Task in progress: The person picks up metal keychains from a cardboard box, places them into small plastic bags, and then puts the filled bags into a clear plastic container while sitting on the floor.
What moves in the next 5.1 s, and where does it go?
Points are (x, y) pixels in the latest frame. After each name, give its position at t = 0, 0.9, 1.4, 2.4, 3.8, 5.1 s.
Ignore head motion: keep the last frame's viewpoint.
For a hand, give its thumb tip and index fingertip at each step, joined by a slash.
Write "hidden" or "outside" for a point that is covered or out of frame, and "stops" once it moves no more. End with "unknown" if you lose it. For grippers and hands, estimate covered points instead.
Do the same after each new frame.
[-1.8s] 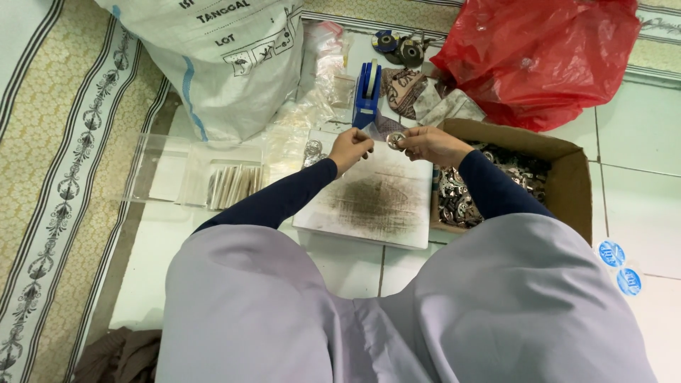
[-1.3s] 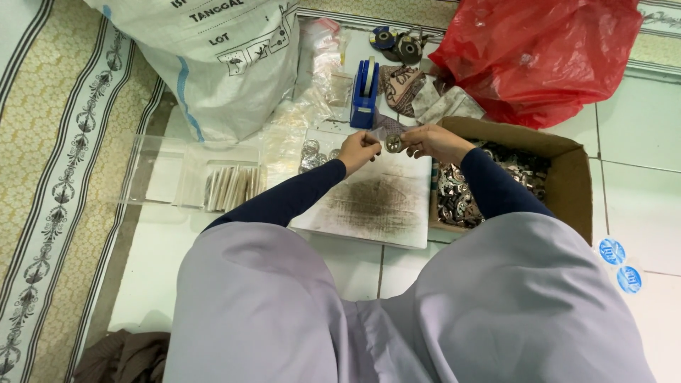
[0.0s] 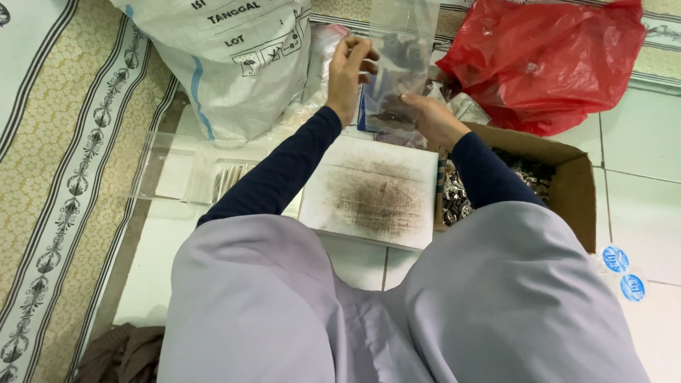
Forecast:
small clear plastic bag with keychains: (398, 72) (396, 97) (392, 100) (380, 126) (378, 137) (375, 139)
left hand: (368, 44)/(368, 48) (379, 109)/(380, 108) (381, 110)/(379, 109) (379, 113)/(378, 109) (366, 120)/(367, 114) (359, 115)/(365, 115)
right hand: (401, 93)/(388, 96) (403, 79)/(398, 80) (412, 76)/(407, 75) (399, 118)/(389, 108) (410, 113)/(399, 114) (410, 121)/(397, 115)

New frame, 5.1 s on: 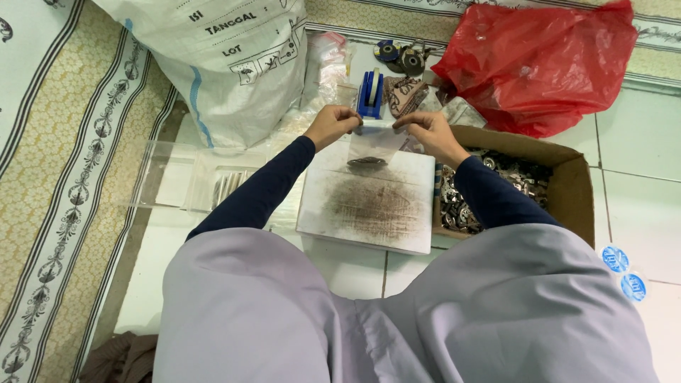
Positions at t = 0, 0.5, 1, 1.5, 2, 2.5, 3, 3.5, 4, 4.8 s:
left hand: (356, 123)/(362, 122) (365, 128)/(363, 118) (363, 132)/(366, 129) (365, 132)/(365, 126) (368, 137)/(366, 135) (367, 136)/(370, 126) (369, 140)/(369, 132) stops
right hand: (406, 128)/(394, 122) (399, 127)/(399, 116) (406, 133)/(396, 127) (399, 133)/(396, 127) (393, 144)/(389, 138) (392, 141)/(389, 134) (389, 141)/(384, 129) (390, 145)/(386, 139) stops

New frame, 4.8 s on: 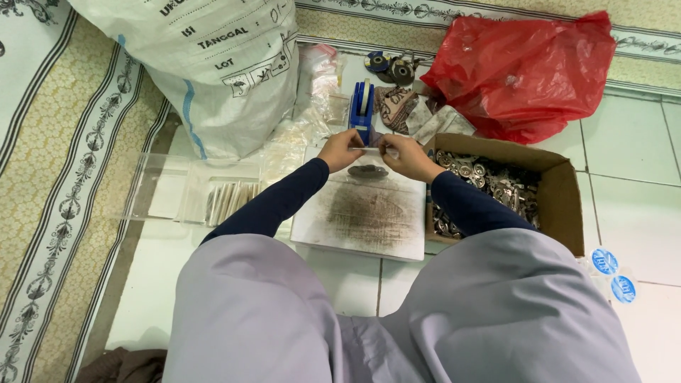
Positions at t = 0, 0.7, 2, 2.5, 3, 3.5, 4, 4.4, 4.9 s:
left hand: (363, 152)/(361, 146) (365, 153)/(368, 142) (364, 160)/(364, 152) (366, 167)/(359, 163) (364, 167)/(360, 163) (369, 166)/(364, 163) (363, 167)/(362, 163) (367, 139)/(365, 144) (360, 143)/(359, 140)
right hand: (383, 156)/(381, 152) (382, 155)/(377, 146) (382, 158)/(382, 150) (379, 166)/(379, 162) (382, 168)/(381, 162) (381, 171)/(378, 163) (381, 174)/(382, 165) (378, 148)/(377, 144) (382, 141)/(382, 135)

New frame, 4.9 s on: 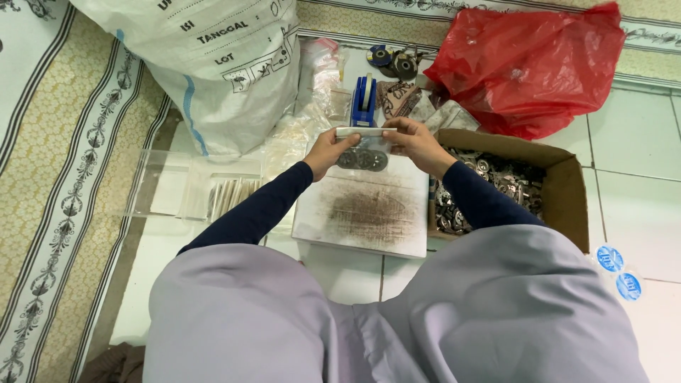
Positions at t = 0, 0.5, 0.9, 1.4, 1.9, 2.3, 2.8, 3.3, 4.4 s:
small clear plastic bag with keychains: (362, 150) (358, 152) (359, 151) (346, 147) (311, 137) (319, 131) (325, 130) (320, 120) (324, 127)
left hand: (359, 137)/(358, 133) (355, 137)/(356, 135) (357, 132)/(353, 144) (343, 130)/(339, 140) (301, 120)/(301, 131) (309, 115)/(310, 127) (316, 114)/(316, 127) (310, 103)/(312, 115) (316, 109)/(316, 123)
right hand: (381, 134)/(381, 128) (377, 136)/(375, 132) (375, 141)/(376, 131) (373, 126)/(380, 126) (370, 128)/(375, 129) (367, 117)/(372, 120) (366, 118)/(371, 122) (367, 120)/(382, 125) (365, 149)/(374, 147)

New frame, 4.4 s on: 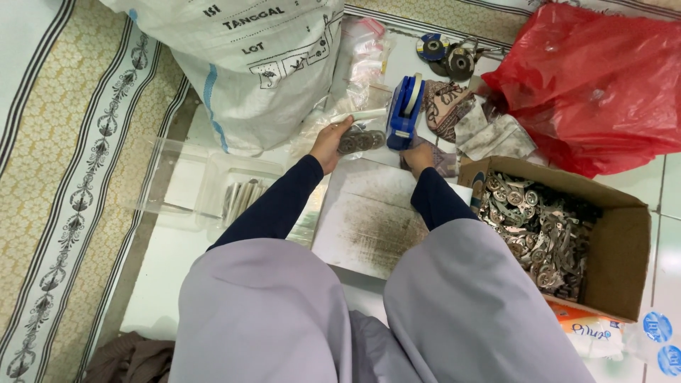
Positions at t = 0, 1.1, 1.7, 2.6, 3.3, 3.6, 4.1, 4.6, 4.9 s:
small clear plastic bag with keychains: (363, 133) (386, 145) (382, 155) stops
left hand: (357, 113)/(354, 126) (387, 132)/(389, 133) (388, 139)/(389, 144) (387, 140)/(386, 139) (379, 138)/(377, 134) (384, 137)/(380, 132) (391, 141)/(383, 131) stops
right hand: (402, 153)/(411, 149) (399, 141)/(400, 133) (392, 147)/(391, 140) (392, 147)/(391, 140) (383, 148)/(407, 107) (390, 153)/(392, 118) (403, 134)/(388, 124) (394, 142)/(390, 135) (397, 139)/(393, 133)

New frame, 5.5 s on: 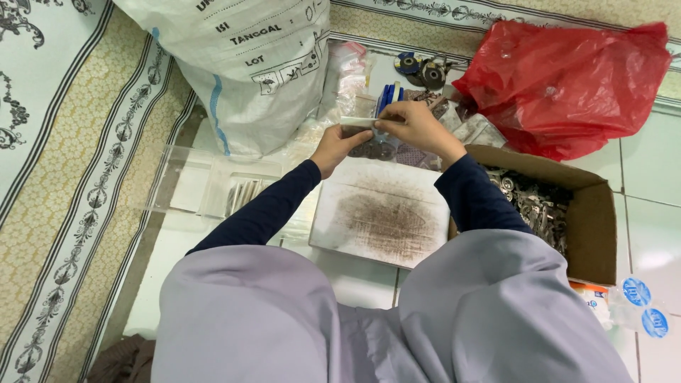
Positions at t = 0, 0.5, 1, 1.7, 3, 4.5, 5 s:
small clear plastic bag with keychains: (371, 138) (330, 137) (253, 165) (223, 188) (241, 189) (239, 187) hidden
left hand: (378, 134)/(372, 124) (337, 130)/(333, 126) (251, 166)/(248, 161) (217, 194)/(214, 197) (235, 203)/(234, 206) (260, 204)/(235, 175) (244, 200)/(244, 185)
right hand: (377, 123)/(377, 123) (337, 131)/(339, 128) (263, 155)/(262, 151) (219, 178)/(213, 176) (249, 171)/(245, 171) (262, 178)/(267, 171) (273, 187)/(267, 184)

